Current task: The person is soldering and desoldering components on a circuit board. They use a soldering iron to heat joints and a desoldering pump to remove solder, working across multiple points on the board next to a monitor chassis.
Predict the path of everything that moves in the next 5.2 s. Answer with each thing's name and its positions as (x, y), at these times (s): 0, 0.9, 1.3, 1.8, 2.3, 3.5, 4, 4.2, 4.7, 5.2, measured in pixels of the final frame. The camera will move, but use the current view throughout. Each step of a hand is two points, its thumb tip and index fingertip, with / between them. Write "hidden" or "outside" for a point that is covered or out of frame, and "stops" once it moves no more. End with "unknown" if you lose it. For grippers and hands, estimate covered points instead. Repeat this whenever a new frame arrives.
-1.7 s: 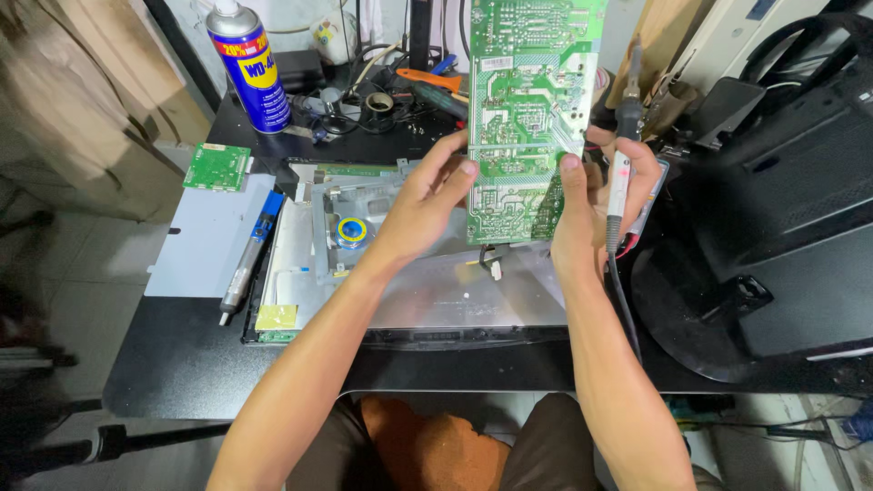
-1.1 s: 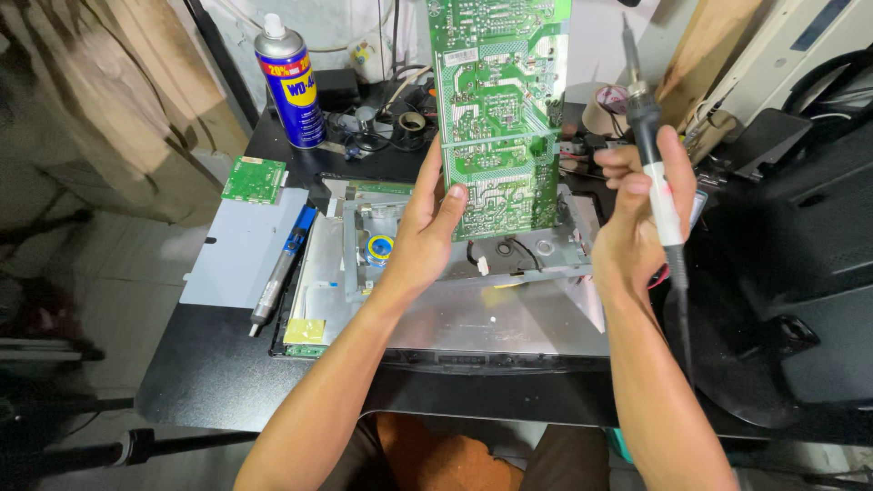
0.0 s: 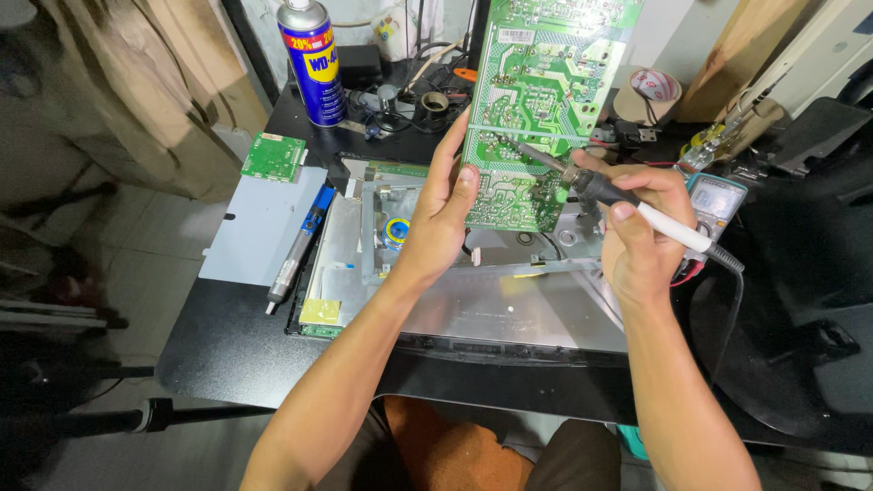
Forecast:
large green circuit board: (543, 101) (506, 100) (507, 104) (504, 103) (504, 104) (504, 102) (502, 104) (501, 105) (490, 102) (488, 103)
soldering iron with white handle: (617, 199) (593, 209) (591, 212) (588, 217) (599, 210) (581, 221) (579, 223) (578, 224) (575, 230) (572, 229)
left hand: (476, 169)/(469, 113) (477, 164)/(451, 105) (483, 173)/(453, 112) (484, 171)/(447, 113) (480, 173)/(448, 115) (479, 175)/(448, 120) stops
right hand: (619, 204)/(625, 186) (580, 212)/(584, 186) (572, 213)/(577, 190) (563, 217)/(572, 190) (582, 210)/(590, 186) (557, 213)/(564, 192) (559, 219)/(567, 197) (557, 221)/(565, 200) (554, 225)/(564, 204) (550, 224)/(559, 203)

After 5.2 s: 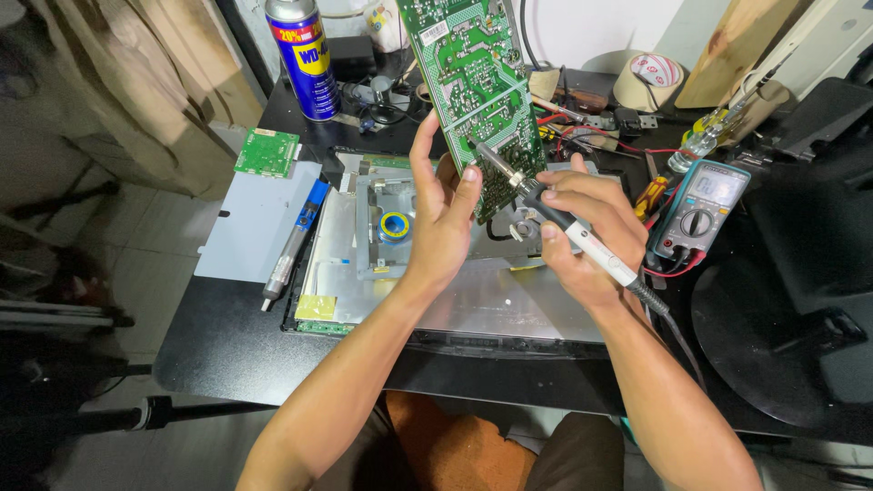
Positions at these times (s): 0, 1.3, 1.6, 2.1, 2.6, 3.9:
large green circuit board: (475, 93) (476, 87) (491, 90) (514, 111) (535, 164) (517, 209)
soldering iron with white handle: (565, 222) (603, 217) (633, 187) (658, 161) (633, 153) (589, 167)
left hand: (476, 169)/(438, 115) (459, 164)/(424, 115) (464, 167)/(432, 113) (479, 181)/(455, 127) (500, 221)/(497, 185) (403, 248)/(403, 205)
right hand: (542, 218)/(550, 195) (577, 216)/(597, 184) (609, 199)/(641, 160) (607, 172)/(654, 144) (572, 178)/(620, 130) (570, 169)/(583, 137)

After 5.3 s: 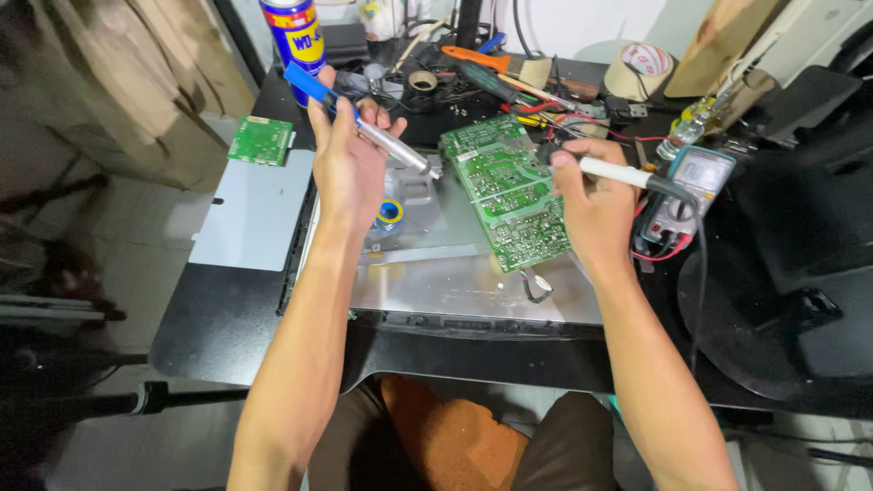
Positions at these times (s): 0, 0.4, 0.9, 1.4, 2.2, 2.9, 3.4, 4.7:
soldering iron with white handle: (580, 164) (579, 177) (566, 181) (563, 188) (563, 189) (563, 189) (564, 189) (580, 181)
blue and silver desoldering pump: (363, 124) (401, 122) (404, 127) (409, 129) (414, 134) (420, 136) (429, 137) (210, 115)
left hand: (341, 105)/(332, 75) (395, 118)/(383, 99) (401, 120)/(388, 94) (409, 121)/(398, 103) (416, 125)/(405, 108) (423, 129)/(411, 111) (434, 129)/(419, 110) (204, 99)/(235, 118)
right hand: (560, 157)/(571, 150) (566, 160)/(571, 169) (549, 167)/(559, 174) (545, 174)/(553, 176) (545, 175)/(552, 178) (545, 174)/(552, 176) (546, 174)/(552, 177) (567, 170)/(574, 179)

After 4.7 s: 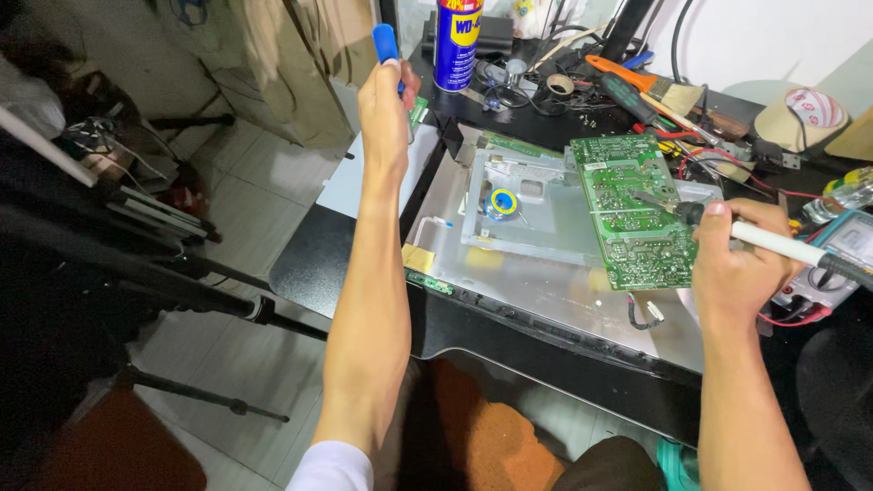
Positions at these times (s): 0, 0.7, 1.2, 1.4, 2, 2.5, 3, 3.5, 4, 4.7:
soldering iron with white handle: (730, 228) (719, 237) (717, 236) (715, 235) (712, 235) (714, 233) (718, 233) (719, 233) (717, 234) (732, 236)
blue and silver desoldering pump: (394, 76) (544, 114) (567, 126) (566, 128) (566, 130) (564, 130) (567, 134) (571, 138) (574, 140) (555, 121)
left hand: (389, 62)/(408, 84) (548, 110)/(547, 79) (568, 125)/(565, 105) (568, 123)/(563, 106) (571, 128)/(564, 111) (568, 126)/(561, 110) (572, 131)/(566, 113) (577, 138)/(570, 119) (581, 140)/(573, 120) (552, 114)/(548, 85)
right hand: (717, 212)/(723, 224) (707, 218)/(711, 223) (701, 214)/(705, 219) (699, 215)/(703, 219) (698, 214)/(703, 220) (701, 213)/(706, 219) (703, 213)/(708, 217) (704, 212)/(708, 218) (704, 213)/(707, 219) (721, 213)/(723, 220)

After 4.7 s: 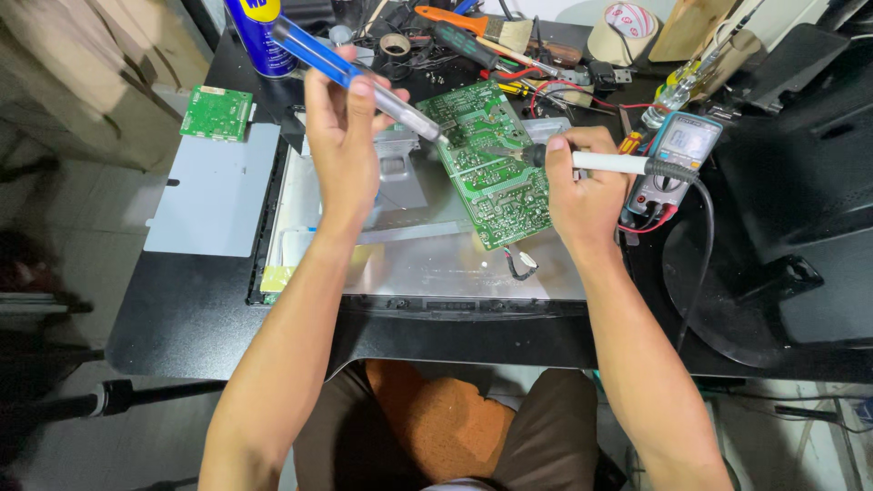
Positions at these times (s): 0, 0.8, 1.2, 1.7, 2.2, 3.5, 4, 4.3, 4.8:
soldering iron with white handle: (572, 160) (552, 172) (546, 176) (530, 186) (569, 157) (566, 155) (565, 153) (563, 157) (548, 166)
blue and silver desoldering pump: (368, 89) (294, 93) (295, 96) (298, 96) (314, 84) (309, 103) (300, 105) (320, 86) (359, 85)
left hand: (359, 82)/(350, 51) (217, 57)/(286, 74) (223, 59)/(287, 76) (232, 61)/(291, 79) (294, 66)/(310, 52) (202, 71)/(283, 91) (244, 82)/(266, 84) (300, 70)/(297, 46) (354, 79)/(350, 56)
right hand: (557, 140)/(561, 146) (532, 155)/(541, 154) (525, 160)/(536, 158) (507, 175)/(517, 171) (553, 137)/(558, 145) (548, 135)/(556, 151) (550, 134)/(558, 153) (547, 136)/(555, 156) (526, 151)/(537, 164)

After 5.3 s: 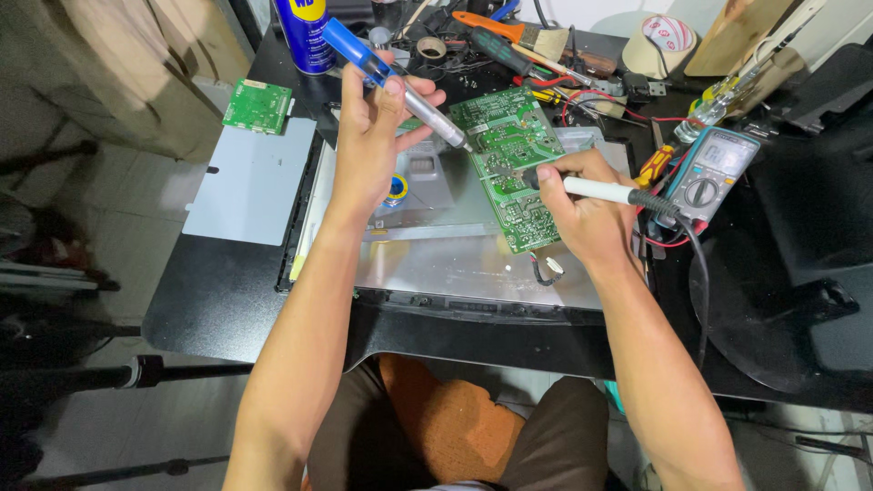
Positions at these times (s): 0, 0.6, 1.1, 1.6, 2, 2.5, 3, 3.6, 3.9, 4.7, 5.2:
soldering iron with white handle: (566, 184) (573, 178) (578, 171) (579, 172) (579, 172) (579, 172) (578, 172) (578, 172) (578, 173) (580, 172) (600, 169)
blue and silver desoldering pump: (397, 86) (403, 89) (407, 90) (408, 92) (415, 95) (420, 98) (422, 98) (424, 100) (425, 102) (436, 104) (310, 79)
left hand: (393, 78)/(391, 58) (398, 82)/(397, 62) (404, 83)/(403, 65) (405, 85)/(404, 65) (414, 89)/(413, 70) (420, 93)/(417, 72) (419, 94)/(418, 73) (425, 96)/(419, 74) (426, 98)/(420, 74) (439, 103)/(431, 81) (289, 59)/(310, 31)
right hand: (543, 170)/(557, 171) (551, 163)/(563, 166) (558, 155)/(566, 166) (558, 155)/(567, 167) (558, 155)/(567, 166) (558, 154)/(569, 164) (558, 154)/(567, 168) (558, 156)/(567, 168) (558, 157)/(568, 168) (559, 156)/(569, 168) (582, 149)/(590, 162)

